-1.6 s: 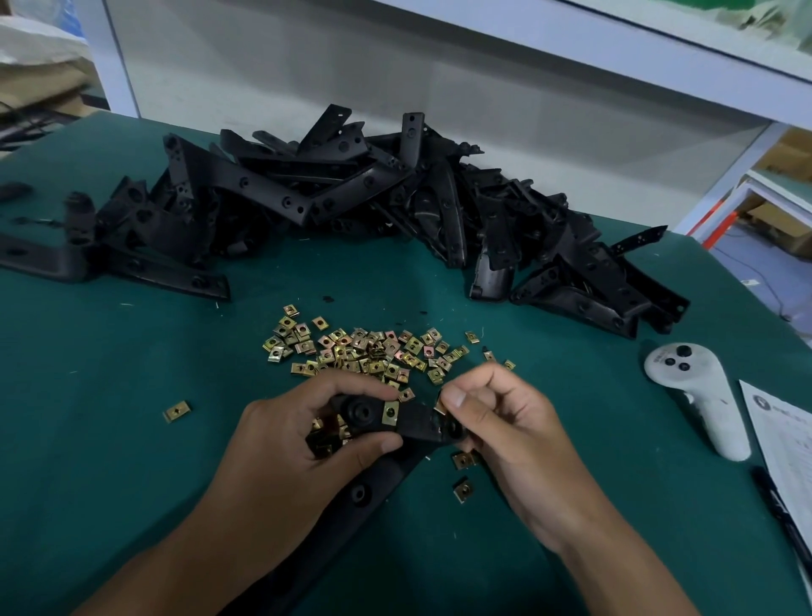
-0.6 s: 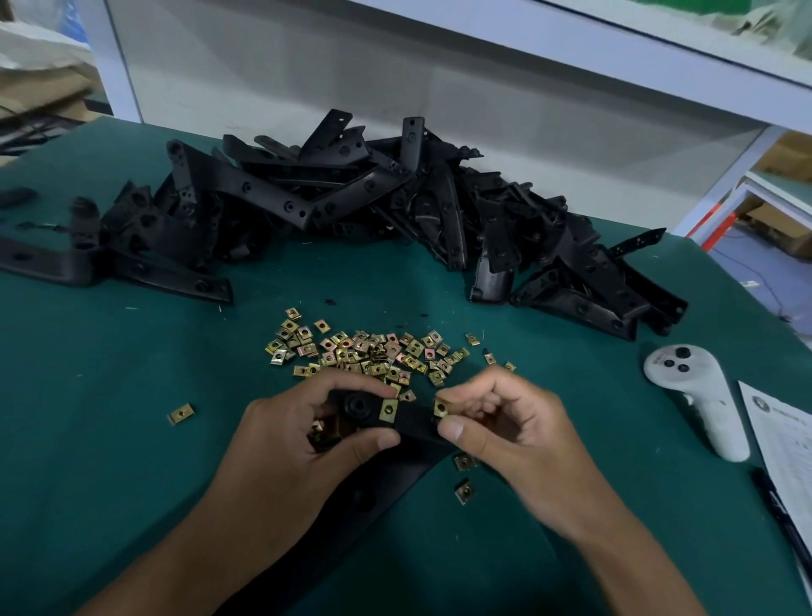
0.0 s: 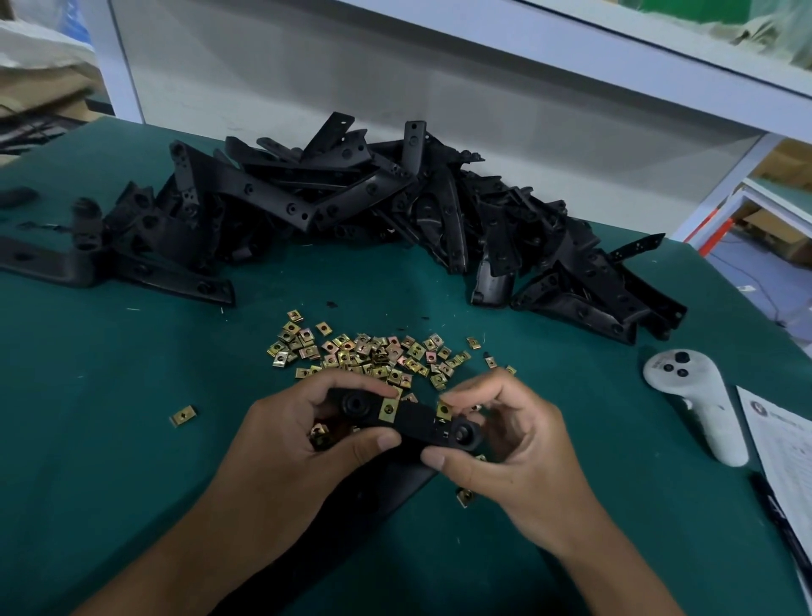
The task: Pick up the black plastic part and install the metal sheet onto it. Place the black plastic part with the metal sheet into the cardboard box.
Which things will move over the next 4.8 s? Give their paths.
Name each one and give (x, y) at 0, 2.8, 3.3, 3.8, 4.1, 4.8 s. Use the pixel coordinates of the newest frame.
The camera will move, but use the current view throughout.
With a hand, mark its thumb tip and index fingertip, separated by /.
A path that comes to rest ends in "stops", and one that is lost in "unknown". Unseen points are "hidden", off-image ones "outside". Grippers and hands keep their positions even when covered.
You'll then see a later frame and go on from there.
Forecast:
black plastic bracket: (491, 279) (491, 279) (491, 279) (489, 259) (506, 241) (454, 372)

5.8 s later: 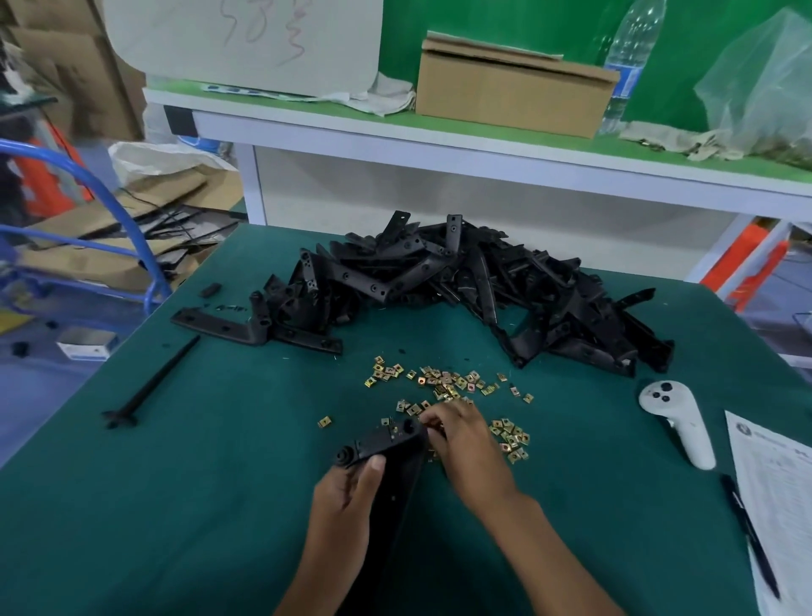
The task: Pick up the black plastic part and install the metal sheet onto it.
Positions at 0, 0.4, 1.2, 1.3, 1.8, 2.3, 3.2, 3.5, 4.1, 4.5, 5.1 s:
black plastic bracket: (397, 476) (411, 497) (419, 510) (419, 508) (422, 511) (422, 513) (427, 505) (422, 503) (426, 504) stops
brass metal clip: hidden (436, 422) (405, 462) (405, 463) (406, 462) (413, 472) (409, 466) stops
brass metal clip: hidden hidden hidden hidden hidden hidden hidden hidden (429, 434) (433, 449) (439, 449)
left hand: (375, 459)/(383, 489) (399, 476)/(401, 472) (410, 480)/(410, 504) (409, 480)/(404, 501) (413, 481)/(408, 511) (420, 484)/(427, 503) (415, 484)/(409, 506) (411, 480)/(417, 505) (413, 483)/(408, 511) (412, 482)/(416, 513) (415, 485)/(413, 493)
right hand: (424, 426)/(422, 420) (445, 416)/(424, 404) (398, 443)/(398, 445) (401, 439)/(401, 443) (401, 447)/(405, 453) (413, 462)/(413, 470) (382, 437)/(377, 422) (376, 436)/(378, 427) (425, 425)/(417, 424) (436, 447)/(431, 435) (437, 449)/(435, 439)

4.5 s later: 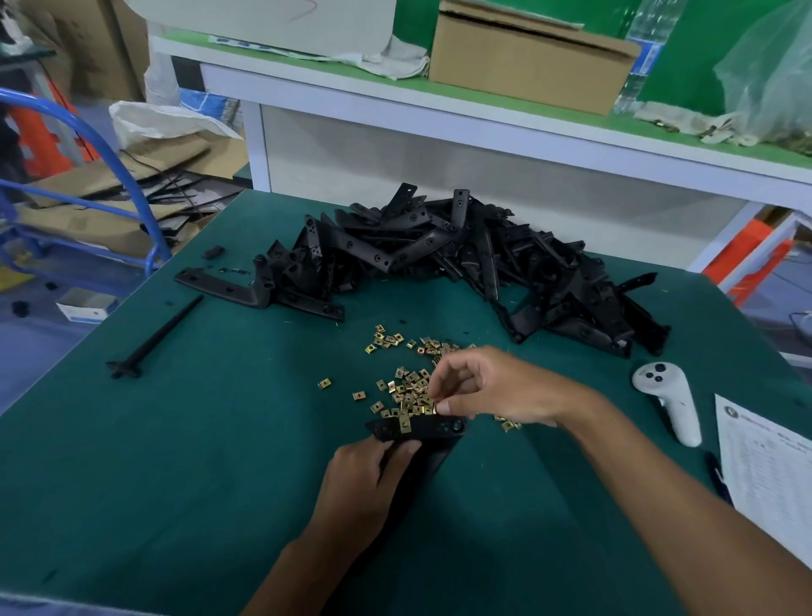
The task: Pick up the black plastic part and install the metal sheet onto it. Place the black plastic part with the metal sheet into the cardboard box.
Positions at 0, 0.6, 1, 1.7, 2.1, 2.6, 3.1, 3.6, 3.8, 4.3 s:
black plastic bracket: (422, 462) (424, 464) (425, 463) (421, 464) (449, 474) outside hidden hidden hidden hidden
black plastic bracket: (524, 319) (524, 319) (524, 319) (524, 319) (524, 319) (524, 319) (524, 319) (519, 325) (513, 320) (460, 467)
brass metal clip: (405, 423) (406, 423) (408, 423) (409, 423) (437, 425) outside hidden hidden hidden hidden
brass metal clip: (431, 409) (437, 408) (437, 410) (445, 426) (474, 429) outside hidden hidden hidden hidden
left hand: (410, 439)/(412, 468) (413, 442)/(410, 450) (413, 440)/(407, 447) (412, 438)/(414, 450) (438, 441)/(438, 476) outside outside/(733, 556) (407, 397)/(400, 390) (418, 395)/(412, 390) (502, 446)/(486, 405)
right hand: (435, 407)/(430, 395) (436, 408)/(434, 399) (438, 411)/(438, 408) (443, 440)/(437, 418) (472, 448)/(467, 419) outside outside (519, 331)/(521, 312) (522, 323)/(524, 312) (528, 507)/(518, 500)

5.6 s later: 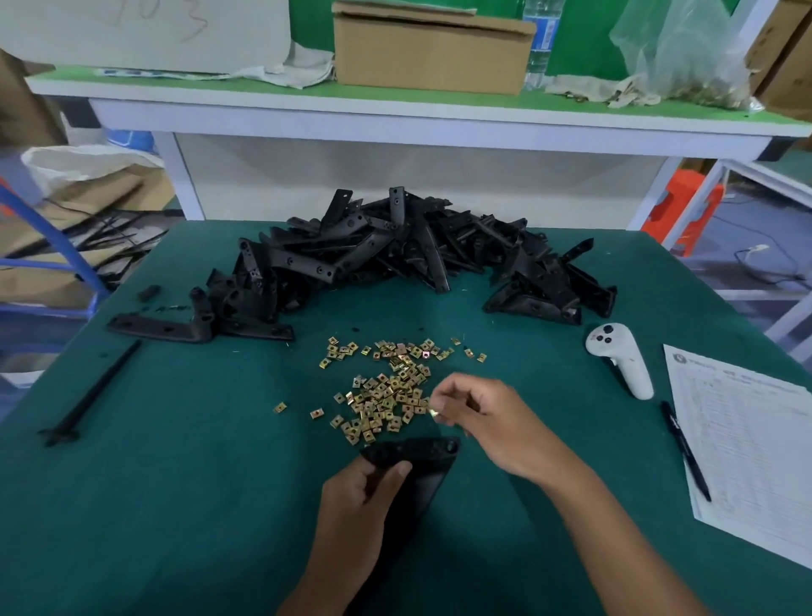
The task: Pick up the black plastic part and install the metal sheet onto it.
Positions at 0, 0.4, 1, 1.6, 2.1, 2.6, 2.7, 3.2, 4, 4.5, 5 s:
black plastic bracket: (415, 483) (422, 488) (424, 491) (425, 480) (425, 477) (426, 477) (426, 476) (426, 477) (423, 478) (419, 476) (548, 487)
brass metal clip: (434, 413) (403, 430) (407, 444) (413, 445) (413, 441) (413, 442) (412, 441) (412, 441) (412, 441) (407, 437) (556, 437)
brass metal clip: hidden hidden hidden hidden hidden hidden (466, 393) (461, 391) (445, 433) (440, 436) (599, 447)
left hand: (404, 467)/(416, 460) (409, 466)/(416, 477) (413, 467)/(408, 484) (417, 453)/(403, 485) (418, 452)/(417, 462) (418, 451)/(419, 454) (418, 452)/(419, 456) (417, 449)/(414, 467) (413, 452)/(398, 484) (409, 449)/(408, 468) (553, 454)/(553, 476)
right hand: (430, 397)/(429, 412) (399, 422)/(388, 423) (407, 434)/(396, 433) (422, 422)/(403, 425) (456, 406)/(458, 408) (461, 403)/(464, 405) (469, 388)/(469, 398) (467, 392)/(453, 391) (444, 423)/(439, 429) (444, 454)/(436, 429) (603, 468)/(599, 430)

